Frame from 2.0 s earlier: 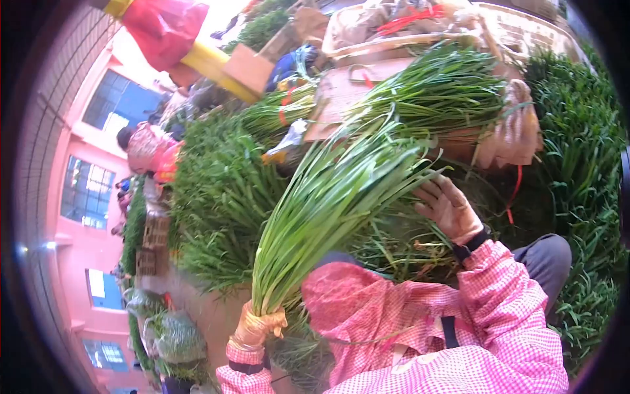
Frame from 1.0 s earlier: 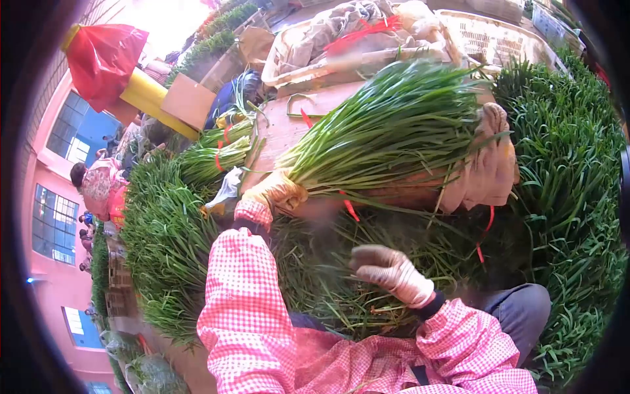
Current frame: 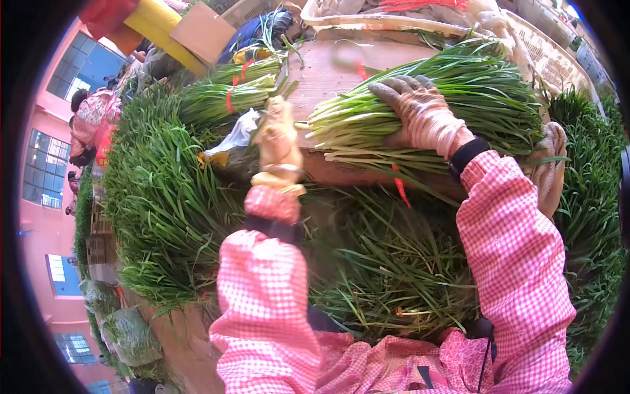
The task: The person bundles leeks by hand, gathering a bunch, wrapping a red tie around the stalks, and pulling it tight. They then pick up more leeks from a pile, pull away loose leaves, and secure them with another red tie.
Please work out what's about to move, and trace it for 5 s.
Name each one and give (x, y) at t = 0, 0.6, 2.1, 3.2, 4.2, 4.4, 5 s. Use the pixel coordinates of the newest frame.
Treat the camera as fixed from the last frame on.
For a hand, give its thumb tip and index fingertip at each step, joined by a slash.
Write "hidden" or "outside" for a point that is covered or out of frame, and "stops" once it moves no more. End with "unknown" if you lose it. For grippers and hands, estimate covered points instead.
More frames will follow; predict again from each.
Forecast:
bunch of green leeks: (428, 106) (441, 108) (436, 93) (434, 86) (429, 90) (434, 89) (429, 98)
red tie: (400, 187) (400, 187) (371, 131) (379, 121) (374, 101) (380, 99) (387, 105)
left hand: (285, 109)/(286, 94) (365, 130)/(320, 62) (386, 143)/(367, 88) (395, 143)/(347, 62) (389, 140)/(371, 99) (386, 137)/(371, 102) (381, 90)/(353, 68)
right hand: (390, 137)/(375, 82) (393, 133)/(382, 81) (388, 133)/(382, 125) (362, 76)/(359, 76) (367, 111)/(367, 105) (366, 83)/(368, 81) (376, 85)/(374, 86)

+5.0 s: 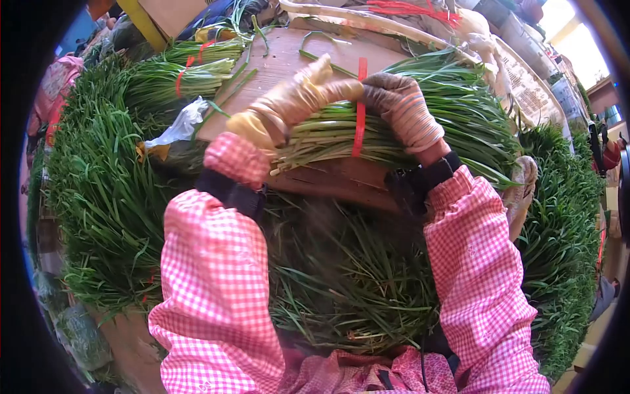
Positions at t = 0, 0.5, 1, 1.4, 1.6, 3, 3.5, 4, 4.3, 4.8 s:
bunch of green leeks: (413, 118) (414, 122) (423, 114) (412, 111) (407, 109) (414, 115) (398, 118) (398, 121) stops
red tie: (360, 116) (359, 125) (359, 129) (353, 129) (364, 132) (356, 108) (367, 129) (359, 134) (369, 135) (371, 136)
left hand: (362, 99)/(327, 66) (335, 159)/(318, 88) (360, 151)/(355, 109) (348, 141)/(345, 93) (352, 135)/(348, 94) (357, 149)/(343, 92) (216, 87)/(232, 79) (199, 133)/(217, 111) (237, 126)/(253, 98) (261, 109)/(258, 95)
right hand: (354, 91)/(351, 92) (350, 101)/(349, 101) (346, 115)/(345, 100) (358, 135)/(353, 123) (362, 133)/(359, 120) (349, 109)/(349, 101) (362, 94)/(358, 98) (350, 107)/(348, 101) (356, 101)/(353, 99) (363, 102)/(360, 101)

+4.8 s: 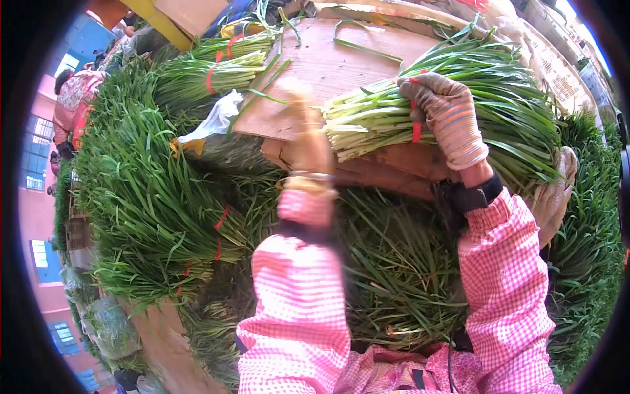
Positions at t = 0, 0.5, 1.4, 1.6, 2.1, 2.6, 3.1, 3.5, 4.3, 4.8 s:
bunch of green leeks: (438, 110) (467, 107) (469, 109) (471, 108) (478, 108) (468, 100) (468, 89) (462, 90) (470, 84) (457, 88)
red tie: (416, 123) (421, 128) (421, 130) (420, 130) (421, 126) (400, 95) (409, 100) (409, 106) (403, 84) (415, 100)
left hand: (300, 98)/(294, 85) (375, 135)/(374, 116) (366, 131)/(364, 152) (297, 200)/(298, 203) (409, 154)/(382, 63) (414, 124)/(395, 87) (423, 132)/(398, 87) (428, 136)/(403, 78) (413, 124)/(391, 93) (424, 116)/(401, 89)
right hand: (406, 87)/(402, 87) (409, 86)/(406, 85) (406, 85)/(405, 87) (407, 86)/(406, 86) (409, 81)/(407, 82) (397, 103)/(399, 95) (419, 91)/(408, 78) (409, 99)/(406, 95) (410, 110)/(411, 99) (404, 93)/(409, 92)

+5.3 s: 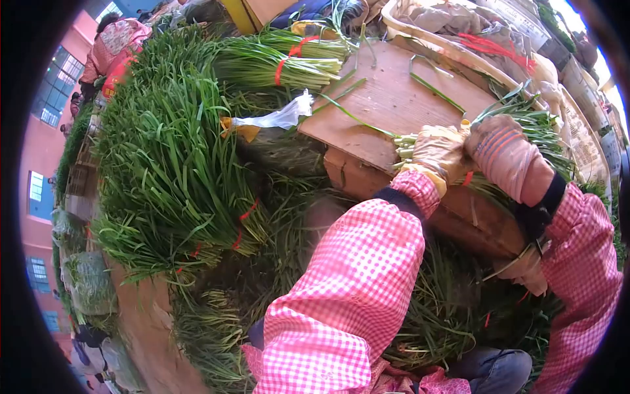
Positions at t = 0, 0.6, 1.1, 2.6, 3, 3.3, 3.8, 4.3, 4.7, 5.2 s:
bunch of green leeks: (497, 143) (538, 156) hidden hidden hidden hidden (565, 265) (561, 264) (571, 275) (584, 295)
red tie: (469, 175) (492, 193) hidden hidden outside hidden (513, 293) (488, 281) (503, 282) (526, 279)
left hand: (478, 162)/(461, 140) (489, 205)/(457, 152) (605, 260)/(579, 219) unknown
right hand: (479, 151)/(482, 145) (489, 186)/(495, 189) unknown

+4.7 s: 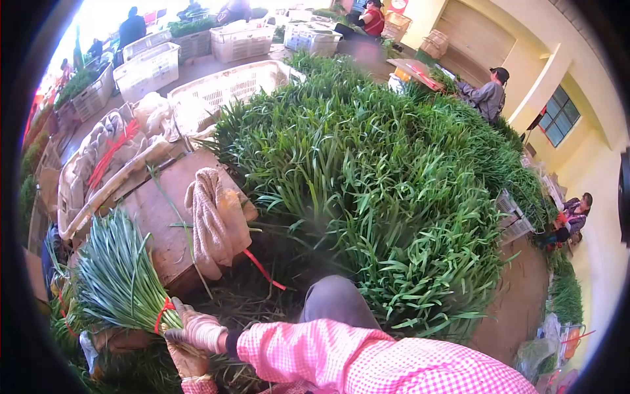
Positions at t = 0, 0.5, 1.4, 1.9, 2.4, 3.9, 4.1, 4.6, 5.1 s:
bunch of green leeks: (128, 286) (129, 285) (134, 289) (131, 295) (76, 323) (106, 372) stops
red tie: (162, 314) (156, 302) (188, 314) (200, 333) (152, 373) (146, 390) stops
left hand: (164, 327)/(175, 304) (153, 329)/(160, 310) (144, 321)/(148, 317) (118, 358)/(122, 331) unknown
right hand: (168, 334)/(176, 298) (168, 324)/(161, 301) (145, 298)/(152, 297) (140, 349)/(134, 319) unknown

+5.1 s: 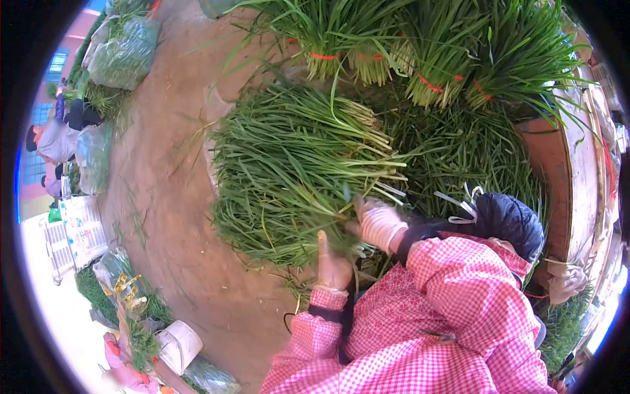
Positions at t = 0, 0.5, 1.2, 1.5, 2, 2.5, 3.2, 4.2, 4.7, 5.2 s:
bunch of loose leeks: (305, 215) (304, 217) (296, 220) (297, 212) (303, 214) (304, 209) (302, 195) (330, 161) (295, 162) (330, 98)
left hand: (320, 234)/(338, 224) (328, 232)/(340, 227) (329, 240)/(340, 235) (334, 242)/(344, 235) (329, 237)/(338, 231) (373, 236)/(365, 226) (321, 202)/(336, 193) (332, 208)/(342, 214) (329, 206)/(336, 197) (323, 216)/(312, 207)
right hand: (352, 226)/(358, 200) (350, 201)/(348, 182) (321, 240)/(345, 220) (324, 246)/(349, 230) (354, 218)/(359, 213) (358, 230)/(335, 238) (344, 227)/(348, 213) (370, 196)/(358, 194) (357, 204)/(351, 204) (439, 188)/(412, 150)

